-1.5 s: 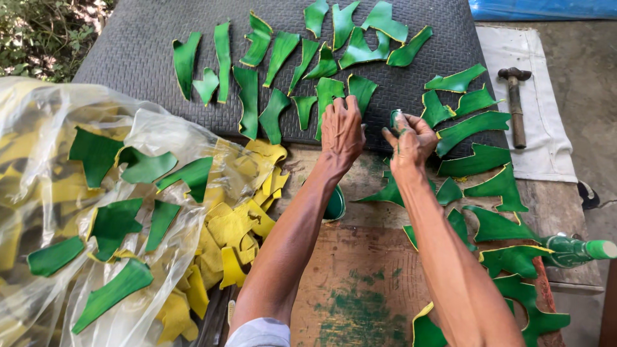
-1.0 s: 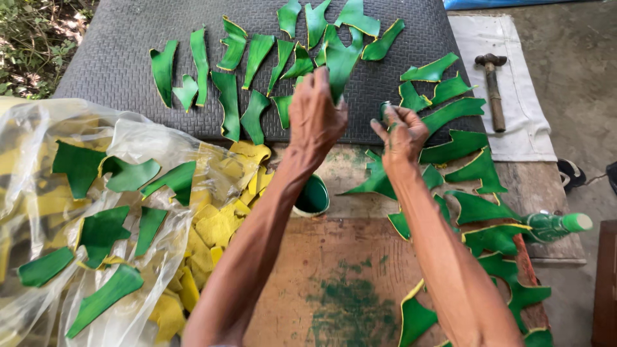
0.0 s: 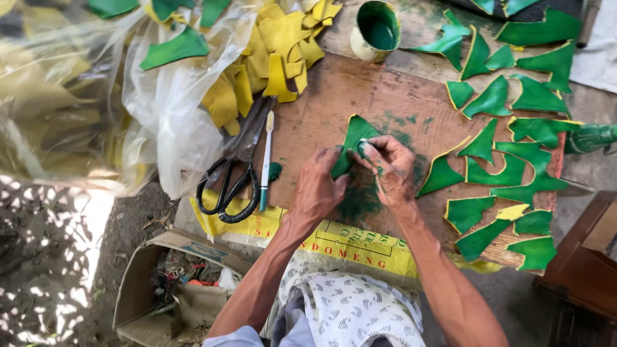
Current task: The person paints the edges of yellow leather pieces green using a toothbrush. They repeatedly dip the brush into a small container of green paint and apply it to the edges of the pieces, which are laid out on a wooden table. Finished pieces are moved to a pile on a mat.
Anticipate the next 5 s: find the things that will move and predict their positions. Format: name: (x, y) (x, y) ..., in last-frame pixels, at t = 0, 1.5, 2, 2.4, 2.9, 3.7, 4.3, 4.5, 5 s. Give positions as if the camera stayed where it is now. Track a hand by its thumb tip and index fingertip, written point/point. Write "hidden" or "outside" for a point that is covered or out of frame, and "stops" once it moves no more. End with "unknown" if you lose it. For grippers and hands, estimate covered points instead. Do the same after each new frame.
green flared leather piece: (354, 140) (350, 123) (352, 123) (354, 123) (352, 127) (351, 125) (350, 134) (349, 137) (342, 149)
small green-stained paint dauber: (363, 147) (378, 24) (384, 19) (386, 12) (352, 144) (341, 157) (376, 118) (373, 158) (344, 169)
left hand: (343, 180)/(338, 154) (311, 172)/(313, 160) (311, 171)/(316, 161) (313, 172)/(316, 160) (315, 176)/(315, 166) (326, 170)/(313, 170) (322, 172)/(315, 171) (317, 184)/(305, 167) (327, 188)/(318, 168)
right hand: (369, 147)/(368, 144) (381, 27)/(379, 23) (380, 28)/(388, 21) (382, 19)/(389, 14) (353, 147)/(356, 138) (343, 153)/(351, 152) (376, 120)/(383, 117) (375, 162)/(381, 155) (346, 174)/(350, 167)

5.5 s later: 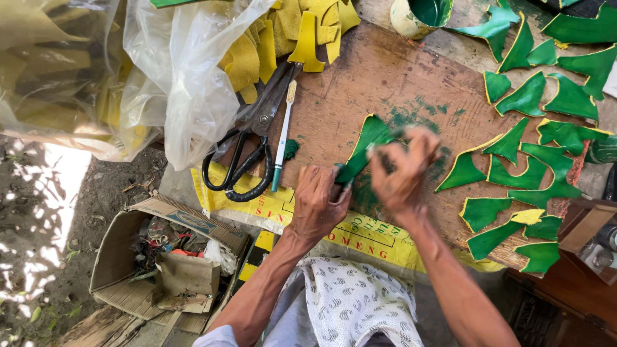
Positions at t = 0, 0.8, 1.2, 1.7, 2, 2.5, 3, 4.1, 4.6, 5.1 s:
green flared leather piece: (366, 143) (365, 141) (366, 143) (359, 151) (364, 140) (362, 139) (364, 139) (377, 135) (382, 131) (382, 129)
small green-stained paint dauber: (371, 148) (364, 149) (356, 158) (365, 131) (353, 166) (348, 163) (354, 155) (427, 131) (358, 167) (375, 152)
left hand: (347, 184)/(340, 166) (346, 183)/(337, 170) (346, 184)/(337, 171) (343, 186)/(336, 174) (343, 186)/(335, 172) (342, 184)/(334, 170) (344, 184)/(335, 171) (357, 179)/(346, 151) (347, 175)/(341, 156) (349, 175)/(341, 168)
right hand: (369, 150)/(379, 153) (365, 155)/(373, 154) (357, 164)/(363, 162) (364, 133)/(372, 136) (357, 174)/(363, 169) (353, 172)/(359, 169) (357, 160)/(365, 159) (426, 133)/(434, 131) (362, 174)/(368, 168) (379, 152)/(390, 153)

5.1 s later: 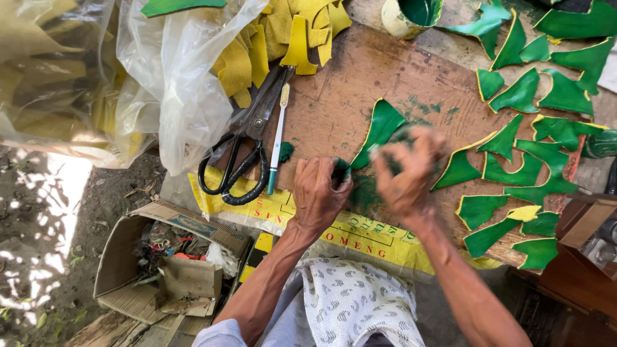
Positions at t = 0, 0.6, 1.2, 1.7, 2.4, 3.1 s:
green flared leather piece: (380, 128) (379, 127) (368, 136) (371, 133) (384, 127) (402, 129)
small green-stained paint dauber: (374, 150) (374, 142) (373, 118) (385, 126) (438, 146) (446, 174)
left hand: (349, 174)/(340, 167) (348, 172)/(341, 162) (347, 175)/(339, 166) (345, 181)/(339, 170) (334, 181)/(333, 155) (392, 149)/(397, 112)
right hand: (378, 151)/(389, 151) (377, 144)/(386, 143) (376, 120)/(379, 120) (385, 127)/(392, 125) (436, 152)/(445, 152) (448, 176)/(456, 175)

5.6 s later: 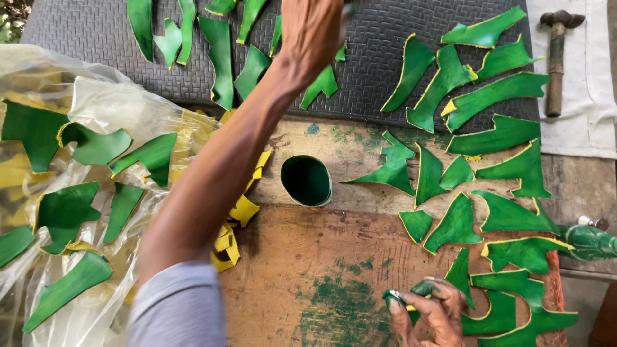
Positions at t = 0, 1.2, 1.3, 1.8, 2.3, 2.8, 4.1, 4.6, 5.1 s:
green notched leather piece: (321, 83) (345, 336) (341, 346) outside outside outside (317, 336) (317, 336) outside
small green-stained paint dauber: (392, 298) outside outside (347, 345) outside outside outside outside (331, 316)
right hand: (392, 298)/(403, 293) outside outside outside/(353, 346) outside outside outside outside (336, 319)/(340, 312)

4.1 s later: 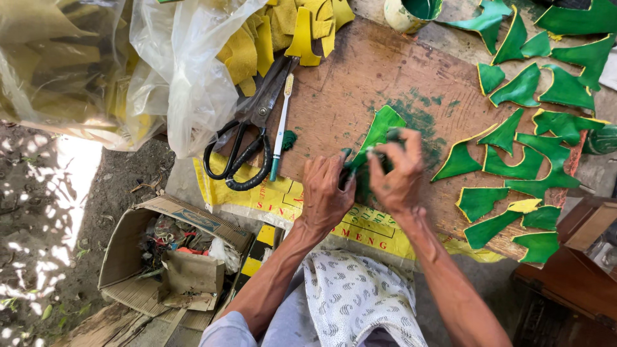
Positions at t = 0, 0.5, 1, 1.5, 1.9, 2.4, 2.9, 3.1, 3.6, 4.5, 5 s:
green notched leather piece: (380, 131) (378, 132) (377, 142) (375, 140) (371, 148) (377, 137) (375, 145) (360, 174) (378, 140) stops
small green-stained paint dauber: (370, 150) (357, 162) (392, 124) (358, 161) (387, 117) (365, 152) (398, 119) (372, 149) (367, 162) (412, 129) (396, 141)
left hand: (352, 175)/(346, 153) (351, 178)/(345, 153) (348, 181)/(343, 152) (342, 175)/(338, 150) (342, 174)/(338, 152) (343, 175)/(342, 157) (341, 176)/(340, 155) (340, 176)/(340, 154) (336, 178)/(339, 150) (344, 175)/(341, 146) (361, 169)/(358, 145)
right hand: (368, 156)/(375, 151) (363, 159)/(372, 157) (396, 127)/(404, 121) (361, 164)/(368, 159) (382, 127)/(392, 128) (371, 149)/(381, 151) (388, 129)/(398, 128) (382, 147)/(392, 144) (365, 166)/(372, 160) (409, 135)/(418, 131) (388, 154)/(396, 149)

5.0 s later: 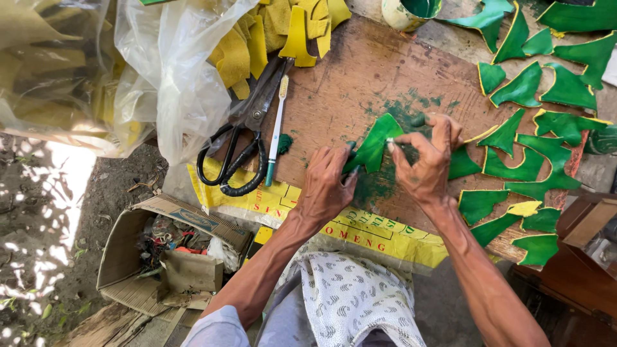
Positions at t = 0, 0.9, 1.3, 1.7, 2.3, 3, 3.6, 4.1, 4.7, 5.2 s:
green notched leather piece: (375, 144) (377, 142) (373, 139) (374, 139) (366, 149) (366, 149) (369, 149) (371, 149) (366, 149) (361, 146)
small green-stained paint dauber: (389, 142) (382, 156) (365, 159) (372, 147) (406, 124) (386, 141) (400, 135) (406, 136) (379, 142) (358, 153)
right hand: (382, 154)/(389, 149) (383, 157)/(393, 152) (375, 157)/(382, 153) (374, 147)/(383, 147) (406, 126)/(415, 125) (391, 140)/(401, 139) (394, 143)/(403, 141) (398, 145)/(407, 142) (388, 140)/(399, 137) (371, 141)/(381, 142)

